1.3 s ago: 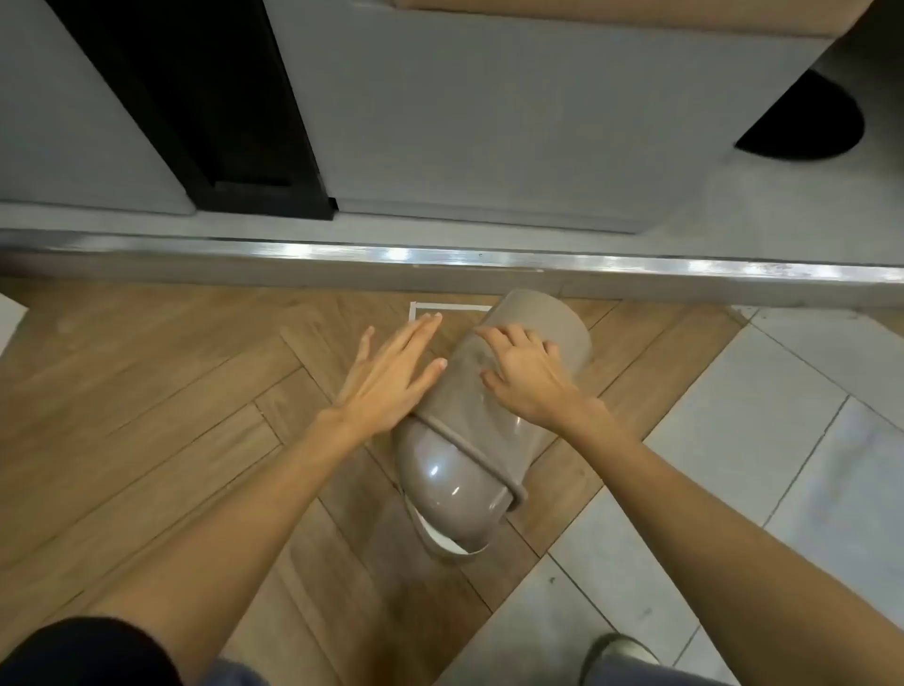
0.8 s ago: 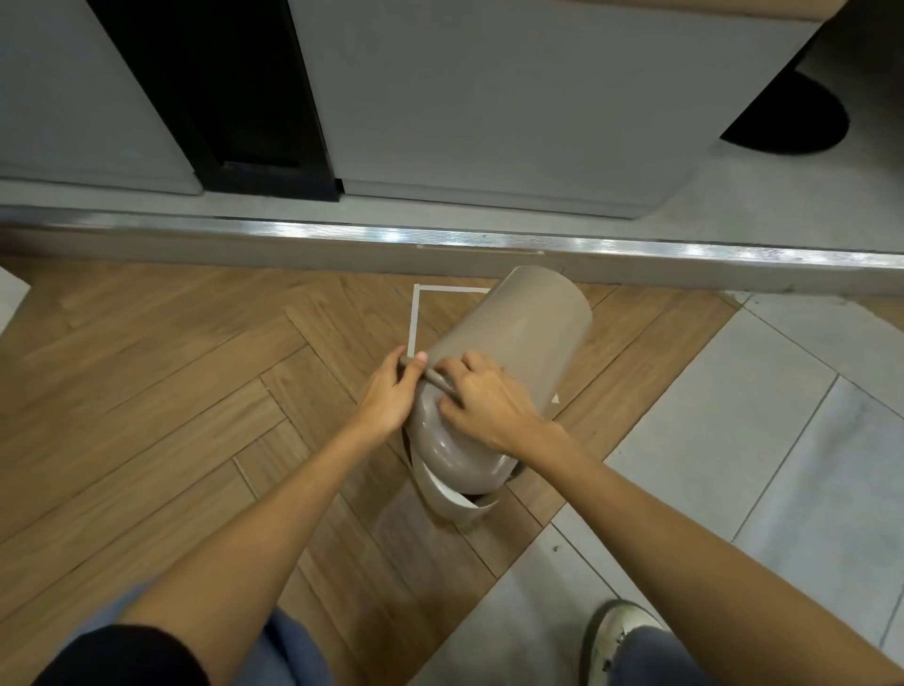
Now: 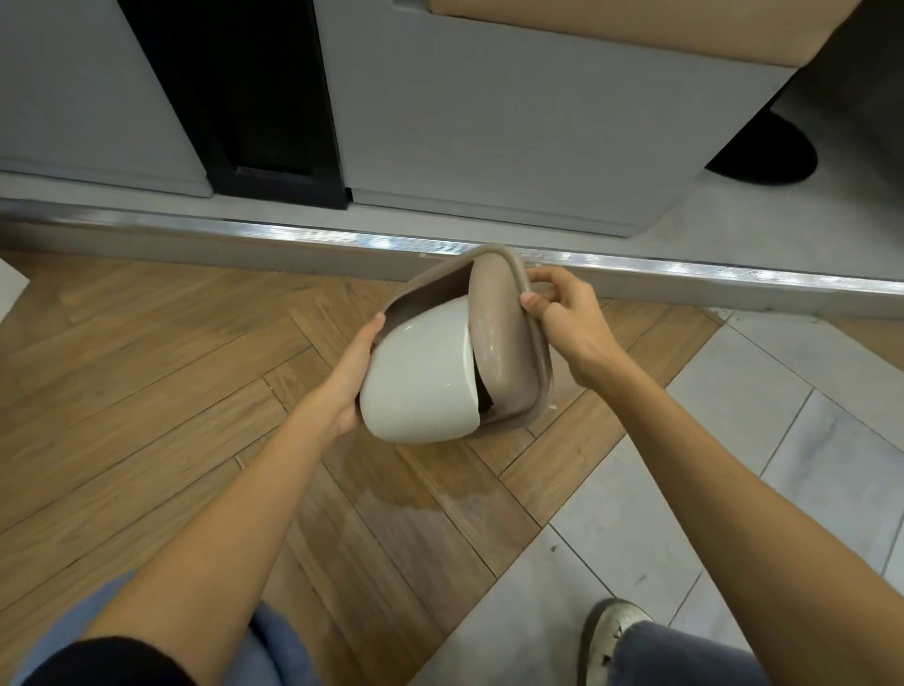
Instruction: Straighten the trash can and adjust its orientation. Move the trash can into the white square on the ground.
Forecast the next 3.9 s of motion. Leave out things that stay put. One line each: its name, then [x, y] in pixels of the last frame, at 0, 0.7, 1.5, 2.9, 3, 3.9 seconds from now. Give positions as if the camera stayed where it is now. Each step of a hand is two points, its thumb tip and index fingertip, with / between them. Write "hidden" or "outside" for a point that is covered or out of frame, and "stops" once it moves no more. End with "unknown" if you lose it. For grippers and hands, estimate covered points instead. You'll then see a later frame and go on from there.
beige trash can with white swing lid: [459, 349] [517, 371] [509, 368] [515, 277] stops
left hand: [390, 319]/[417, 343] [480, 286]/[464, 293] [412, 345]/[444, 355] [447, 242]/[460, 261] [447, 240]/[455, 263] [444, 232]/[437, 210]
right hand: [527, 289]/[519, 272] [600, 339]/[581, 323] [617, 363]/[583, 345] [601, 249]/[575, 246] stops

